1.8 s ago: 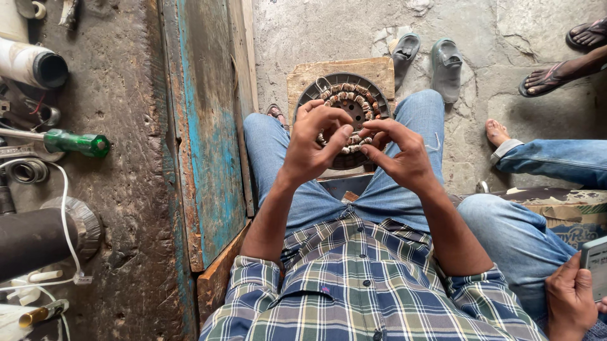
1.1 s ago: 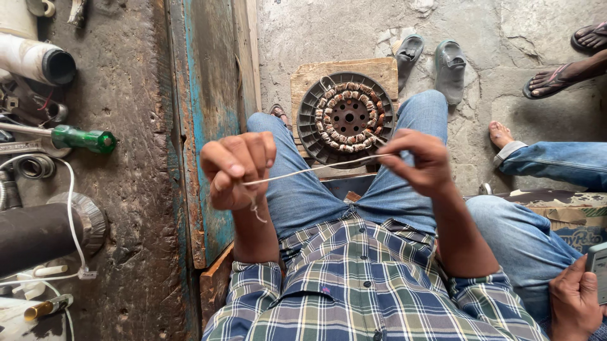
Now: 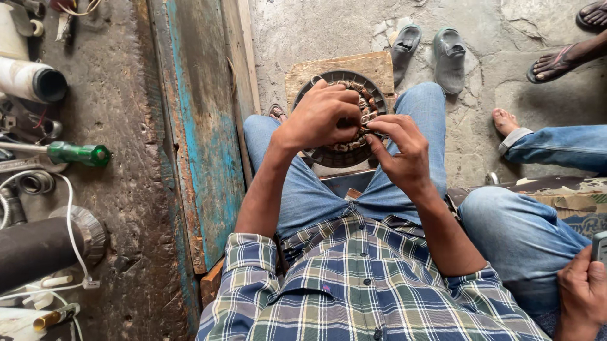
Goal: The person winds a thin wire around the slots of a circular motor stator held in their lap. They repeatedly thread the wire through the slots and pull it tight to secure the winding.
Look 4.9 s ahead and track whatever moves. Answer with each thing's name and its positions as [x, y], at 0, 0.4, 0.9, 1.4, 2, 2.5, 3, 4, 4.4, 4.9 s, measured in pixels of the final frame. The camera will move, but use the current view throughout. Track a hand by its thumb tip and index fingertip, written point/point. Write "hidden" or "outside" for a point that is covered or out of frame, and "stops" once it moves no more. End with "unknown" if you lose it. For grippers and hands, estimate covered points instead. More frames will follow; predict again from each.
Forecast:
thin white binding thread: [365, 128] [374, 127] [367, 115] [361, 131] [456, 108] [403, 121] [419, 117] [421, 116] [424, 116] [432, 115]
left hand: [355, 131]/[354, 125] [364, 132]/[362, 123] [340, 128]/[337, 121] [355, 145]/[347, 132] [360, 155]/[349, 134] [360, 155]/[348, 133] [361, 154]/[349, 129] [362, 154]/[351, 131] [360, 150]/[351, 133] [362, 139]/[355, 128]
right hand: [371, 137]/[373, 125] [376, 134]/[382, 118] [362, 132]/[359, 119] [368, 135]/[363, 116] [596, 220]/[591, 208] [439, 115]/[443, 106] [370, 139]/[355, 116] [370, 134]/[365, 114] [371, 147]/[363, 123] [380, 124]/[376, 115]

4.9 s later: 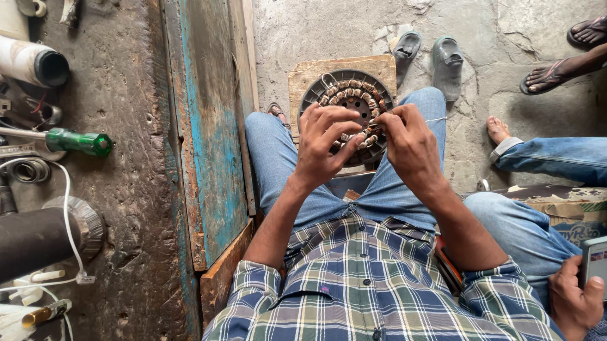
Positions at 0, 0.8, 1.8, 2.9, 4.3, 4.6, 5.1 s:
thin white binding thread: [434, 119] [344, 150] [378, 132] [437, 137] [433, 138] [432, 137] [339, 146]
left hand: [364, 141]/[359, 130] [316, 159]/[308, 167] [361, 135]/[364, 127] [344, 128]/[336, 100] [343, 134]/[339, 123] [367, 140]/[365, 133] [289, 129]/[299, 145]
right hand: [383, 127]/[380, 118] [375, 148]/[372, 144] [391, 129]/[393, 121] [365, 134]/[372, 132] [375, 134]/[376, 132] [372, 133]/[374, 130] [388, 152]/[395, 150]

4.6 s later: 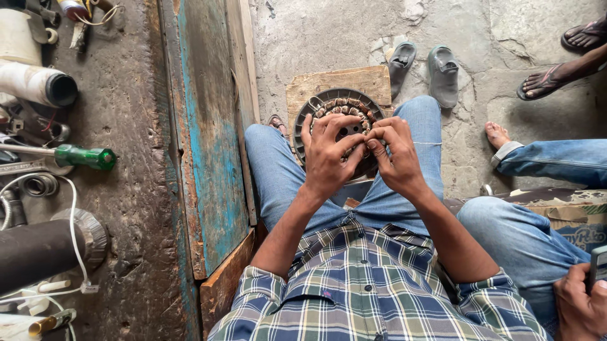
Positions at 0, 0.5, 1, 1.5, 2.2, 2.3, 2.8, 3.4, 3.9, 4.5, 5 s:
thin white binding thread: [427, 144] [334, 155] [433, 125] [430, 123] [433, 122] [431, 123] [423, 125] [421, 122] [419, 125] [374, 125] [415, 127]
left hand: [363, 148]/[360, 141] [285, 140]/[296, 155] [339, 142]/[338, 137] [347, 144]/[347, 135] [347, 144]/[347, 137] [346, 144]/[347, 137] [352, 145]/[351, 137] [353, 144]/[347, 148] [359, 150]/[359, 136] [313, 111]/[309, 111] [345, 142]/[339, 132]
right hand: [368, 142]/[370, 139] [384, 159]/[390, 157] [487, 98]/[492, 101] [365, 145]/[370, 140] [368, 146]/[365, 135] [370, 145]/[365, 138] [370, 144]/[373, 139] [361, 154]/[363, 142] [368, 142]/[370, 139] [476, 142]/[468, 142] [454, 120]/[462, 117]

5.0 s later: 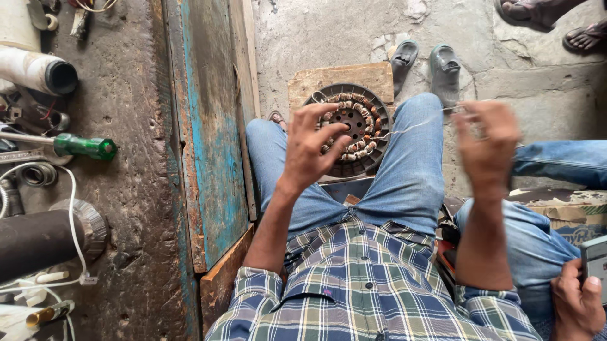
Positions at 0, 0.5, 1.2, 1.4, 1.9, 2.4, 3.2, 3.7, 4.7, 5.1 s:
thin white binding thread: [417, 124] [415, 115] [417, 116] [416, 116] [412, 119] [416, 117] [421, 121] [419, 127] [411, 132] [409, 134]
left hand: [347, 138]/[341, 128] [358, 158]/[358, 138] [360, 157]/[358, 137] [359, 158]/[359, 140] [364, 157]/[361, 142] [360, 145]/[368, 139] [361, 140]/[360, 132] [355, 154]/[368, 145] [365, 147]/[362, 143] [358, 150]/[354, 147]
right hand: [457, 118]/[465, 115] [365, 150]/[365, 141] [366, 153]/[366, 142] [367, 152]/[365, 142] [390, 147]/[390, 138] [381, 149]/[381, 141] [368, 153]/[368, 140] [368, 156]/[370, 153] [493, 129]/[495, 122] unknown

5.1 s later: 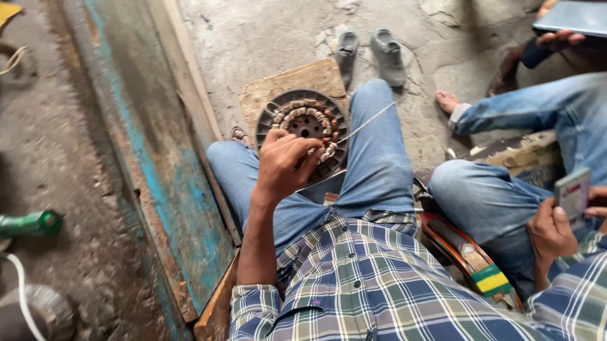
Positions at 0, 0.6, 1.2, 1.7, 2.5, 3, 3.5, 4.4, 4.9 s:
thin white binding thread: [367, 123] [368, 123] [369, 122] [367, 123] [367, 122] [368, 122] [366, 125] [402, 123] [387, 125]
left hand: [323, 150]/[319, 148] [316, 151]/[312, 147] [314, 151]/[310, 147] [321, 149]/[316, 146] [318, 152]/[314, 147] [317, 151]/[314, 147] [321, 150]/[317, 141] [307, 148]/[304, 142] [318, 170]/[307, 124]

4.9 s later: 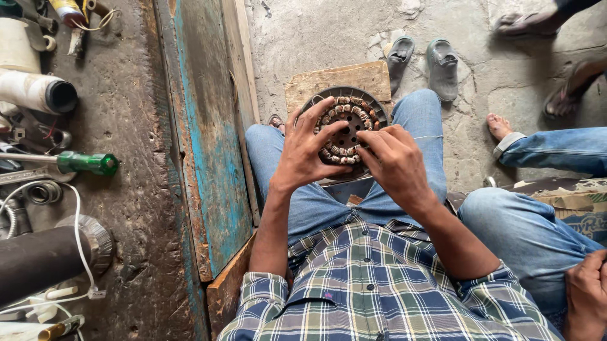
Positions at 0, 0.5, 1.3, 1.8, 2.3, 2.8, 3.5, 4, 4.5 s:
thin white binding thread: [429, 137] [423, 134] [420, 132] [433, 136] [427, 136] [428, 137] [420, 138] [377, 150] [474, 119]
left hand: [348, 170]/[346, 122] [358, 166]/[343, 126] [361, 167]/[344, 127] [361, 166]/[343, 127] [363, 166]/[345, 126] [361, 159]/[346, 130] [348, 147]/[338, 158] [313, 157]/[315, 164] [242, 157]/[263, 153]
right hand: [359, 149]/[359, 134] [374, 147]/[359, 121] [370, 152]/[357, 121] [372, 148]/[372, 135] [362, 142]/[358, 120] [375, 146]/[377, 120] [361, 163]/[362, 144] [424, 173]/[417, 146] [592, 82]/[599, 69]

